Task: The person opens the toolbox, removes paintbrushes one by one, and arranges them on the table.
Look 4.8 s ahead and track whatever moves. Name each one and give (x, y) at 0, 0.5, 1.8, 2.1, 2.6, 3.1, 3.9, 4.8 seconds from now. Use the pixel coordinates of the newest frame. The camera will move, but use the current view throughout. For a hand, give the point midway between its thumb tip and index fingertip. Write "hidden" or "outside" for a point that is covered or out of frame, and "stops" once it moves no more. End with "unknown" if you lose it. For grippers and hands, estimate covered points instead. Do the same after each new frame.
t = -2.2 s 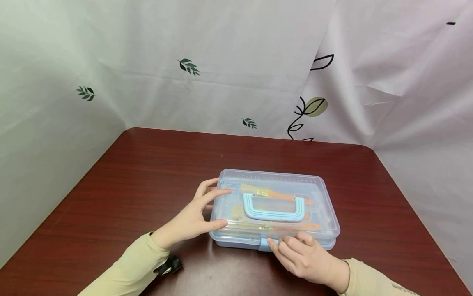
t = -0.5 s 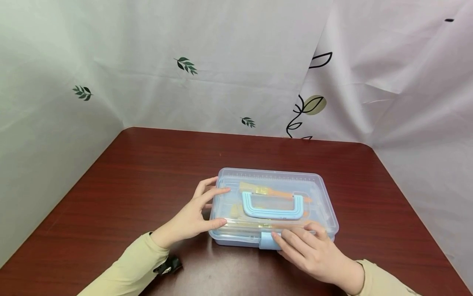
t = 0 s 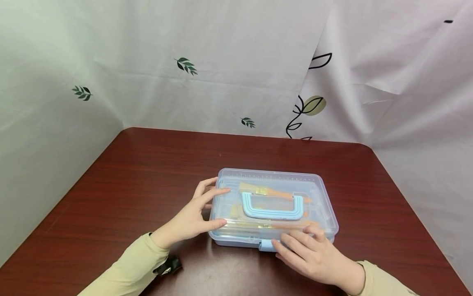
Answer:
right hand: (274, 250) (277, 262) (268, 276) (267, 271) (267, 269) (269, 269) (310, 227) (312, 224)

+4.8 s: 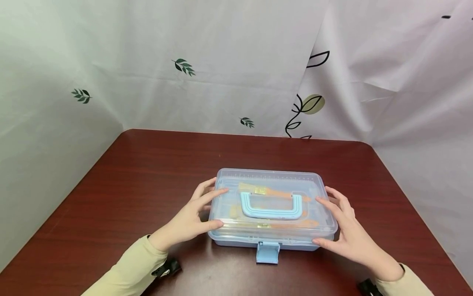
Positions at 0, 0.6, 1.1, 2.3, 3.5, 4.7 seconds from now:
left hand: (223, 208) (220, 215) (221, 214) (222, 203) (218, 207) (220, 168)
right hand: (311, 223) (312, 224) (313, 223) (315, 224) (329, 213) (331, 175)

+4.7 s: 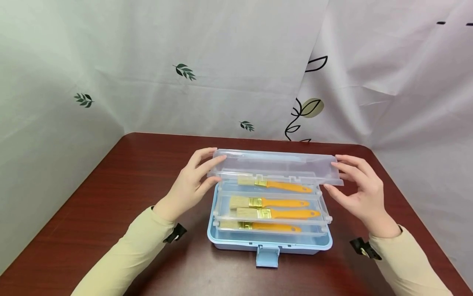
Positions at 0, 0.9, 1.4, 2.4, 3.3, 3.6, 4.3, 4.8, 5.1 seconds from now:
blue toolbox with clear lid: (271, 203) (271, 197) (271, 194) stops
left hand: (220, 170) (215, 150) (213, 149) (213, 144) (201, 138) (195, 133) (186, 132) (188, 136) (189, 138)
right hand: (330, 176) (326, 155) (323, 146) (323, 151) (323, 150) (326, 148) (329, 147) stops

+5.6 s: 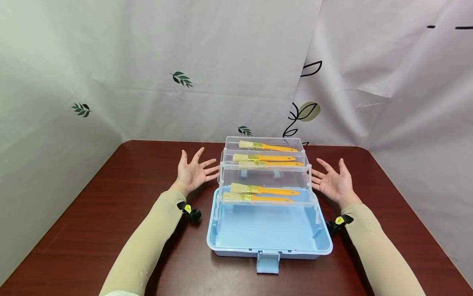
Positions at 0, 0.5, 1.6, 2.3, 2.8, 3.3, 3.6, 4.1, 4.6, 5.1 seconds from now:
right hand: (327, 157) (327, 159) (332, 153) (330, 143) (314, 128) (279, 123) (269, 133) (269, 143) stops

